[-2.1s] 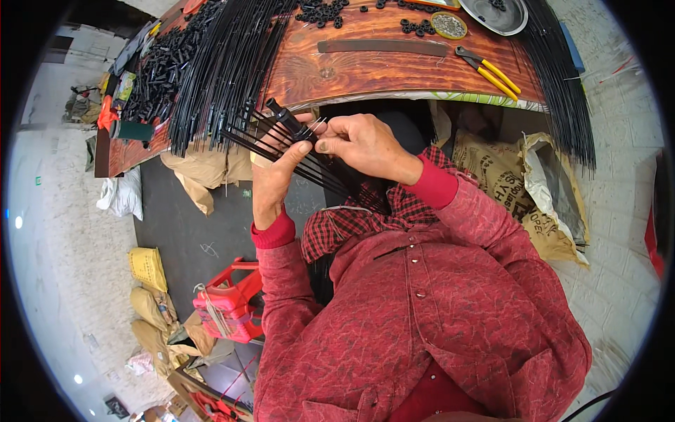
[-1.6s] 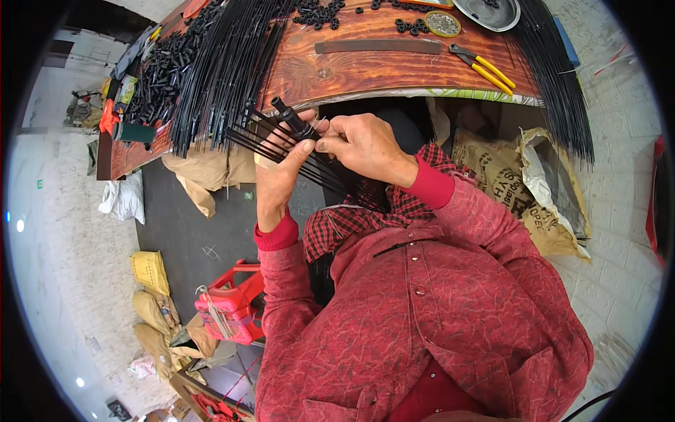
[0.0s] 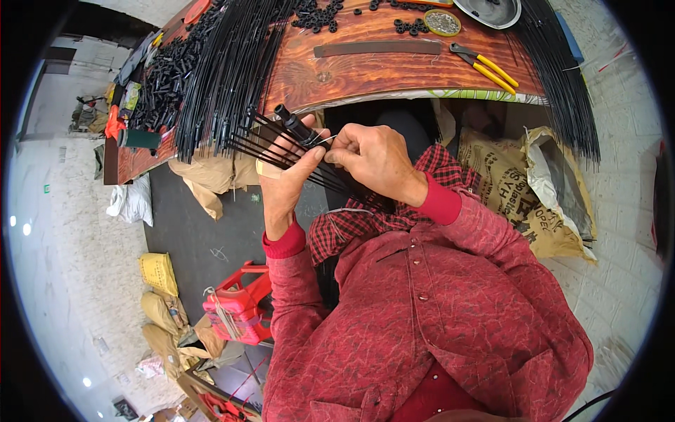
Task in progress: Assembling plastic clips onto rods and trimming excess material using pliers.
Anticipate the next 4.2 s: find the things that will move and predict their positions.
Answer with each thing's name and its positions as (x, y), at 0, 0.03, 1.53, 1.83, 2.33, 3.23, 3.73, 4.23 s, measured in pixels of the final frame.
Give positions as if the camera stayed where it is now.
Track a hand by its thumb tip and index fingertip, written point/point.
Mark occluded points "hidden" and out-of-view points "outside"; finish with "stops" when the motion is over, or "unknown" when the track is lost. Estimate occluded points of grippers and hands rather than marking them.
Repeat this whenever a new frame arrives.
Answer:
left hand: (322, 149)/(308, 119) (322, 148)/(309, 118) (315, 142)/(303, 114) (314, 143)/(305, 114) (316, 138)/(307, 113) (312, 135)/(310, 112) (316, 132)/(314, 110) (315, 139)/(311, 113)
right hand: (332, 154)/(344, 149) (332, 152)/(344, 148) (318, 145)/(321, 161) (319, 148)/(325, 165) (325, 145)/(330, 142) (331, 144)/(336, 136) (331, 143)/(332, 132) (328, 144)/(328, 135)

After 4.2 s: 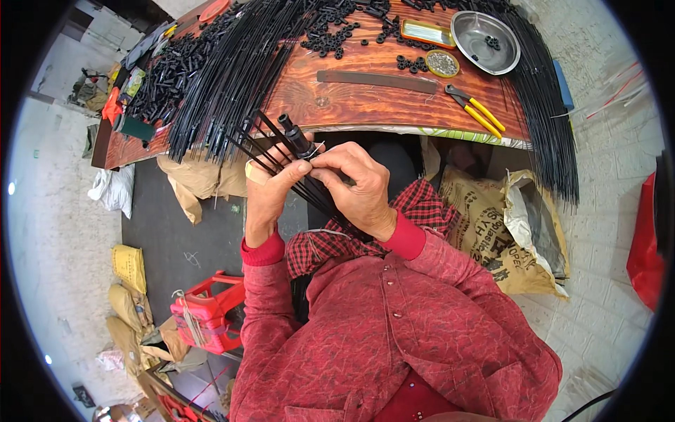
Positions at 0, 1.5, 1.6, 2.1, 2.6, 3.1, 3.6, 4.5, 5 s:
right hand: (319, 168)/(320, 160) (320, 162)/(325, 154) (321, 163)/(325, 155) (323, 164)/(335, 150) (326, 167)/(334, 159) (325, 169)/(328, 161) (319, 166)/(321, 159) (318, 175)/(332, 167) (315, 179)/(316, 170)

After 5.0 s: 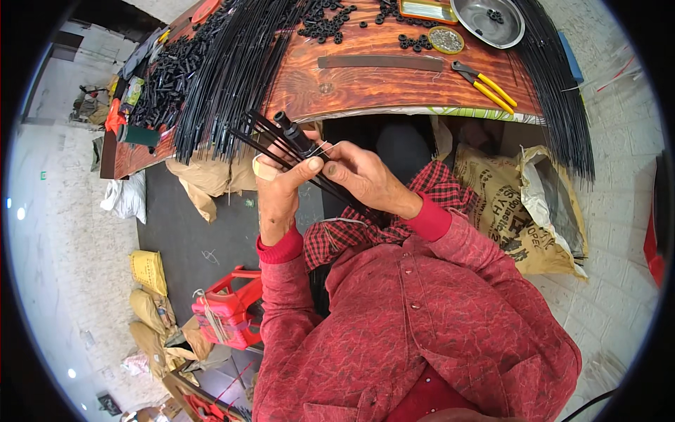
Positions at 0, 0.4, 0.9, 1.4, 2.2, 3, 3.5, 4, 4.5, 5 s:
black rod bundle with wired plastic hub: (310, 166) (307, 182) (311, 180) (319, 160) (313, 165) (310, 164) (313, 163) (312, 162) (314, 160) (311, 166)
left hand: (318, 162)/(309, 135) (313, 187)/(310, 156) (318, 180)/(323, 149) (327, 157)/(327, 131) (320, 162)/(314, 142) (319, 160)/(310, 133) (323, 162)/(313, 136) (322, 160)/(310, 132) (323, 157)/(312, 128) (318, 165)/(309, 133)
right hand: (324, 169)/(326, 159) (333, 180)/(305, 159) (332, 174)/(298, 152) (333, 152)/(321, 180) (337, 153)/(307, 181) (332, 168)/(335, 158) (339, 166)/(339, 152) (340, 172)/(334, 159) (337, 159)/(337, 154) (325, 161)/(331, 162)

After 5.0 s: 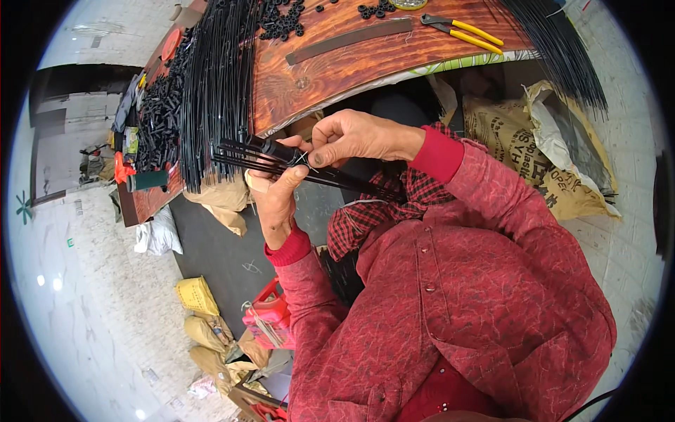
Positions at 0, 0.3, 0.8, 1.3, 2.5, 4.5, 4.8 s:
black rod bundle with wired plastic hub: (301, 169) (297, 168) (301, 157) (304, 148) (309, 153) (298, 170) (300, 167)
left hand: (305, 166)/(290, 136) (303, 166)/(289, 139) (309, 153)/(296, 134) (309, 138)/(297, 122) (316, 142)/(306, 122) (307, 169)/(290, 144) (314, 163)/(295, 140)
right hand: (310, 161)/(320, 158) (310, 159)/(319, 158) (319, 157)/(324, 149) (331, 145)/(331, 137) (338, 126)/(332, 119) (314, 163)/(324, 162) (324, 156)/(323, 148)

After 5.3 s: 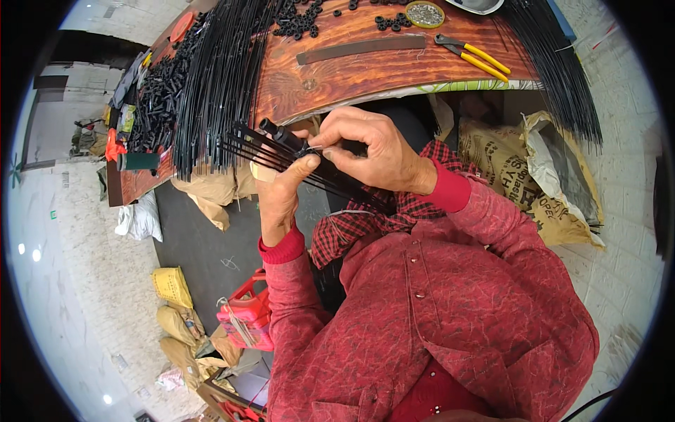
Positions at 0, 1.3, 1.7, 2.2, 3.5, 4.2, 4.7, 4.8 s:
black rod bundle with wired plastic hub: (302, 162) (307, 160) (309, 159) (315, 154) (324, 157) stops
yellow-handled pliers: (471, 55) (471, 55) (471, 55) (471, 55) (399, 116) (386, 114) stops
left hand: (316, 157)/(294, 133) (321, 155)/(304, 133) (324, 147)/(315, 130) (330, 144)/(322, 129) (341, 145)/(333, 129) stops
right hand: (329, 152)/(318, 142) (340, 152)/(340, 143) (335, 147)/(339, 139) (334, 136)/(340, 135) (416, 133)/(413, 119) (424, 121)/(398, 103) (424, 117)/(403, 101) (422, 118)/(411, 101)

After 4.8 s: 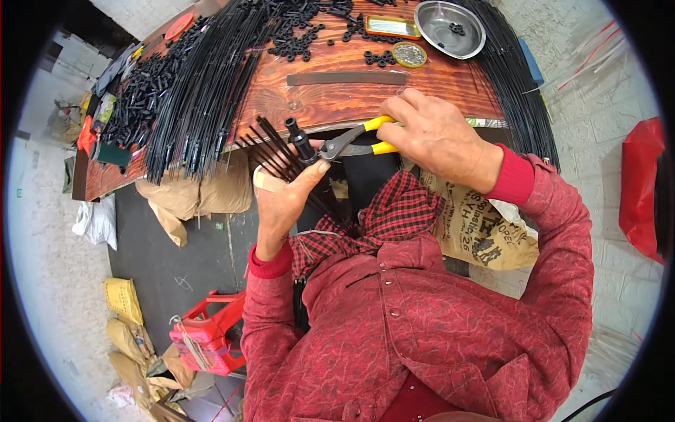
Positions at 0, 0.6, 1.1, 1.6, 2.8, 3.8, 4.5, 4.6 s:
black rod bundle with wired plastic hub: (307, 173) (310, 182) (304, 187) (304, 176) (295, 184) stops
yellow-handled pliers: (372, 136) (379, 159) (390, 168) (389, 152) (365, 160) (355, 141) (334, 133) (335, 137)
left hand: (325, 162)/(320, 145) (325, 175)/(320, 154) (322, 187)/(317, 158) (321, 175)/(313, 149) (314, 180)/(308, 154) (311, 195)/(305, 153) (312, 182)/(302, 152) (313, 184)/(304, 153)
right hand: (401, 143)/(394, 128) (383, 177)/(397, 172) (378, 183)/(423, 193) (402, 186)/(392, 144) (396, 191)/(392, 173) (346, 190)/(352, 181) (320, 176)/(309, 160) (323, 175)/(310, 163)

